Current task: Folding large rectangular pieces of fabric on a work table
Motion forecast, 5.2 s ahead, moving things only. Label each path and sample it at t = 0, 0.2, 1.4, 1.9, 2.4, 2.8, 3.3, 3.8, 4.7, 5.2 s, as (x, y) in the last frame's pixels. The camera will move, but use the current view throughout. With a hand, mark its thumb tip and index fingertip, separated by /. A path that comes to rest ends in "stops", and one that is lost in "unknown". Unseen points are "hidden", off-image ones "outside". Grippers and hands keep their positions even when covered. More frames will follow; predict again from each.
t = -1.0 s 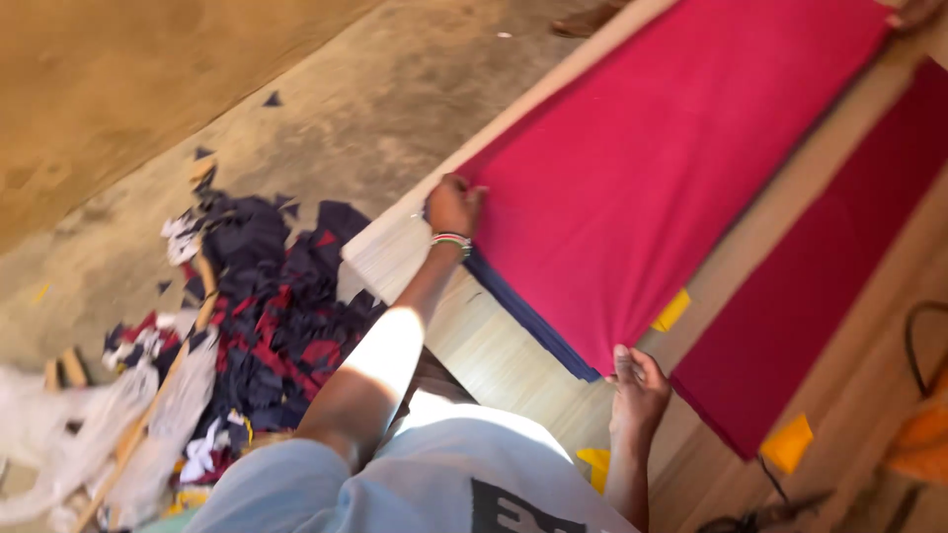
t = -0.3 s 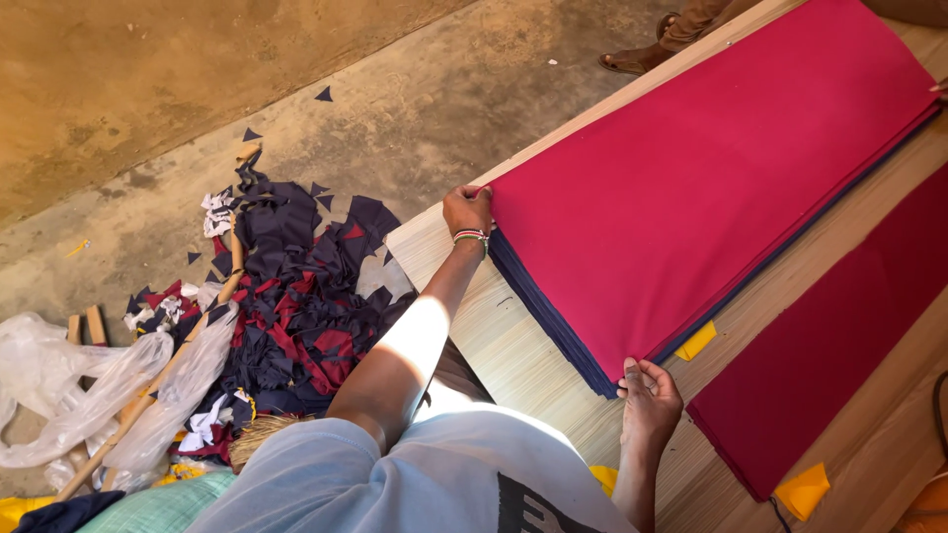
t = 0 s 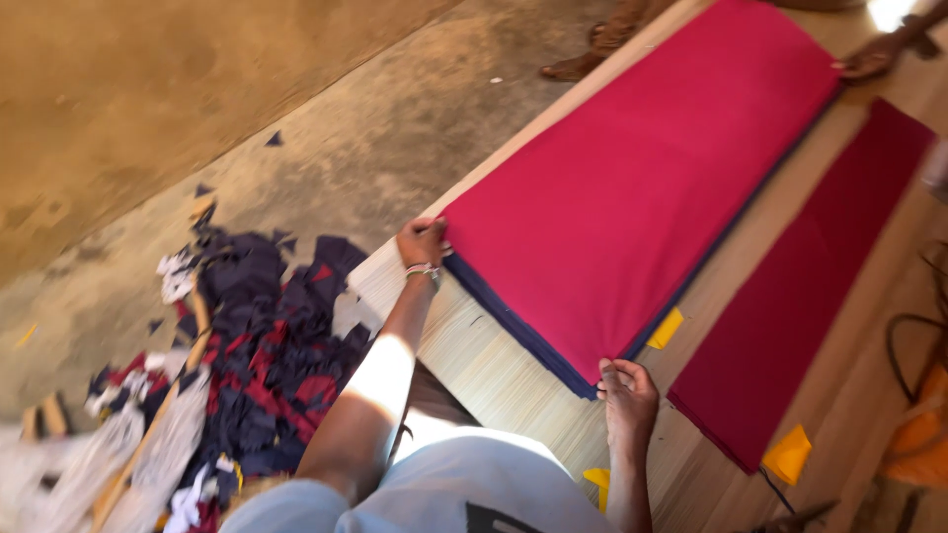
crimson fabric panel: (652, 185) (629, 197) (658, 171) (658, 171) (658, 171) (658, 171) (658, 171) (658, 171) hidden hidden
crimson fabric panel: (807, 281) (807, 281) (752, 209) (772, 179) (801, 143) (794, 146) (697, 180) (665, 177) (655, 187) (650, 200)
left hand: (443, 218)/(434, 224) (439, 219)/(429, 222) (613, 282)/(610, 281) (672, 266)/(671, 261) (761, 236)/(736, 234) (761, 204)/(719, 177) (515, 209)/(508, 209) (473, 193)/(473, 196) (453, 209)/(454, 209) (448, 213)/(442, 221)
right hand: (606, 363)/(611, 365) (628, 356)/(629, 362) (708, 335)/(702, 334) (672, 294)/(679, 297) (721, 266)/(722, 267) (795, 259)/(773, 244) (704, 347)/(713, 348) (669, 340)/(666, 335) (623, 343)/(625, 345) (606, 350)/(613, 359)

